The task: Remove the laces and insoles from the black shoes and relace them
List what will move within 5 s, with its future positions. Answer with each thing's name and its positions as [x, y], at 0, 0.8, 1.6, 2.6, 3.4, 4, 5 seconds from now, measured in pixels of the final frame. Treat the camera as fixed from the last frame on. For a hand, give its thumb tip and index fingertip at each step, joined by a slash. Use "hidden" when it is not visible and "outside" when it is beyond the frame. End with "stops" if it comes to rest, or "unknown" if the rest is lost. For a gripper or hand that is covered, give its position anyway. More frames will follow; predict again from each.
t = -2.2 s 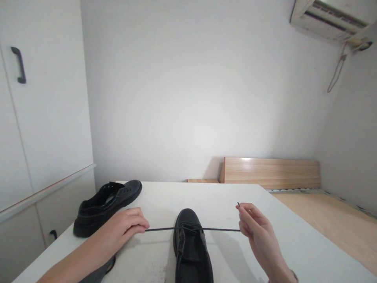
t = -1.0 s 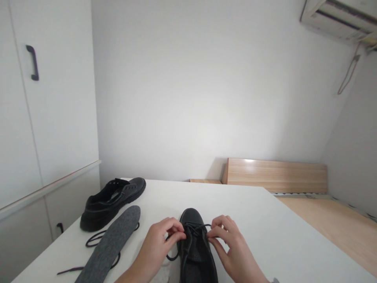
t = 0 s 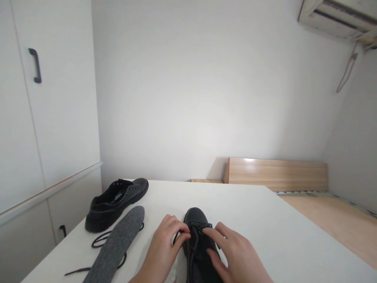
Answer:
black shoe: [199, 249] [197, 253] [205, 253] [206, 252] [206, 252] [204, 251] [207, 249]
black shoelace: [197, 229] [193, 229] [213, 215] [211, 221] [204, 232] [203, 232] [208, 227]
left hand: [189, 232]/[190, 237] [189, 233]/[192, 231] [215, 208]/[213, 213] [209, 202]/[208, 207] [189, 237]/[192, 243] [194, 240]/[199, 244] [205, 223]/[207, 231]
right hand: [215, 250]/[203, 236] [205, 231]/[198, 237] [227, 196]/[220, 194] [235, 210]/[232, 216] [223, 240]/[220, 247] [219, 241]/[210, 251] [214, 227]/[210, 232]

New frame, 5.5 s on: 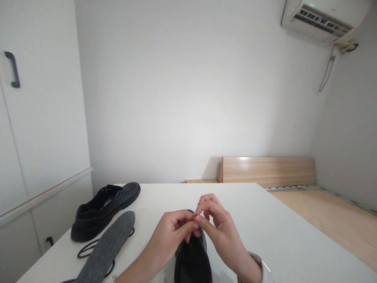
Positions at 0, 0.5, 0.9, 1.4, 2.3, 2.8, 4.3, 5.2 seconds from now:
black shoelace: [195, 224] [191, 226] [192, 228] [194, 229] [194, 227] [193, 231] [192, 229] [190, 238]
left hand: [203, 220]/[200, 230] [188, 227]/[192, 229] [185, 230]/[194, 230] [185, 229]/[182, 233] [197, 237]/[195, 229] [190, 241]/[189, 248] [185, 236]/[194, 243] [184, 236]/[181, 242]
right hand: [196, 214]/[196, 220] [192, 218]/[187, 223] [190, 228]/[190, 225] [205, 211]/[206, 218] [194, 222]/[193, 228] [196, 218]/[197, 221] [190, 227]/[186, 231] [199, 233]/[196, 233]

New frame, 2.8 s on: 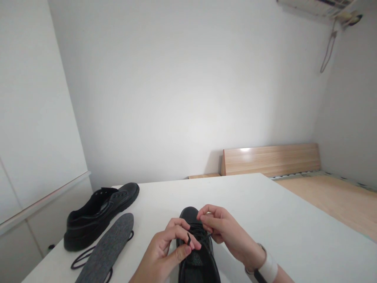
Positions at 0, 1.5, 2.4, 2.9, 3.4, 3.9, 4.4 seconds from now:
black shoe: [198, 255] [198, 255] [198, 255] [208, 245] [217, 237] [262, 206] [258, 203]
black shoe: [100, 215] [100, 215] [100, 215] [100, 215] [100, 215] [100, 215] [109, 206]
black shoelace: [195, 232] [195, 230] [194, 239] [190, 241] [207, 211] [252, 190] [253, 188]
left hand: [192, 244]/[192, 251] [187, 238]/[197, 245] [186, 239]/[183, 246] [174, 224]/[177, 232] [176, 225]/[178, 237] [179, 233]/[181, 245] [105, 210]/[102, 201]
right hand: [198, 217]/[200, 220] [191, 228]/[187, 232] [203, 233]/[200, 232] unknown

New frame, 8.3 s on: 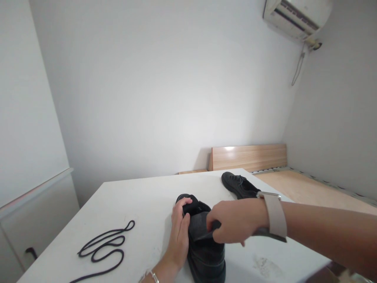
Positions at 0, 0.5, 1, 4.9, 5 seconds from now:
black shoe: [204, 244] [205, 245] [202, 240] [196, 224] [196, 224]
gray insole: [203, 226] [224, 236] hidden hidden hidden
black shoelace: [106, 248] [106, 248] [106, 248] [192, 208] [196, 204]
left hand: [187, 212]/[190, 203] [188, 214]/[193, 205] [187, 215]/[192, 205] [103, 181]/[110, 188] [135, 179]/[137, 188]
right hand: [223, 237]/[225, 246] [191, 233]/[196, 233] [191, 236]/[193, 244] unknown

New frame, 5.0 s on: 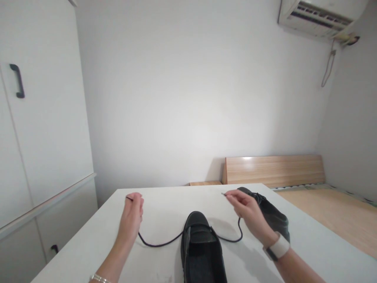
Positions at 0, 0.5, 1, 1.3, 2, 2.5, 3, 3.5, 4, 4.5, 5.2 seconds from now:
black shoelace: [199, 226] [199, 226] [199, 226] [200, 227] [198, 227] [191, 228] [188, 229] [203, 212] [210, 215] [211, 199] [211, 193]
left hand: [139, 191]/[141, 200] [181, 219]/[179, 231] [185, 233]/[186, 241] [188, 231]/[189, 237] [186, 229]/[191, 235] [182, 234]/[188, 236] [183, 235]/[186, 231] [174, 245]/[181, 248] [184, 235]/[201, 226] [200, 240]/[197, 226] [205, 247]/[203, 228]
right hand: [229, 196]/[228, 198] [214, 229]/[221, 231] [211, 229]/[217, 235] [212, 228]/[216, 235] [208, 230]/[207, 234] [204, 228]/[197, 230] [197, 232]/[193, 238] [203, 195]/[207, 202] [241, 185]/[237, 188] [243, 155]/[240, 158] [239, 141]/[239, 143]

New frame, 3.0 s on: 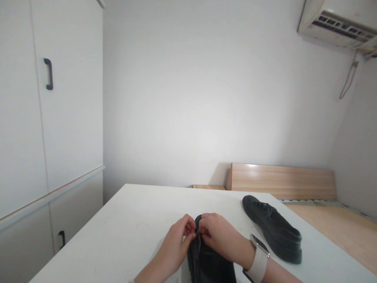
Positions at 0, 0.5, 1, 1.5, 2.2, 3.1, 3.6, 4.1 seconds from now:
black shoe: [209, 257] [210, 253] [214, 256] [214, 257] [214, 259] [234, 262] stops
black shoelace: [197, 232] [214, 216] [240, 222] [254, 207] [248, 201] [246, 192] [232, 224] [211, 231]
left hand: [192, 237]/[196, 234] [182, 246]/[189, 250] [195, 238]/[213, 231] [210, 244]/[207, 230] [216, 253]/[214, 233] [229, 221]/[229, 208] [193, 170]/[193, 176] [170, 205]/[170, 206]
right hand: [206, 236]/[202, 242] [218, 200]/[219, 207] [275, 195]/[268, 198] [288, 166]/[288, 169] [281, 152]/[281, 154] [257, 170]/[264, 175] [314, 155]/[304, 164] [266, 219]/[266, 223]

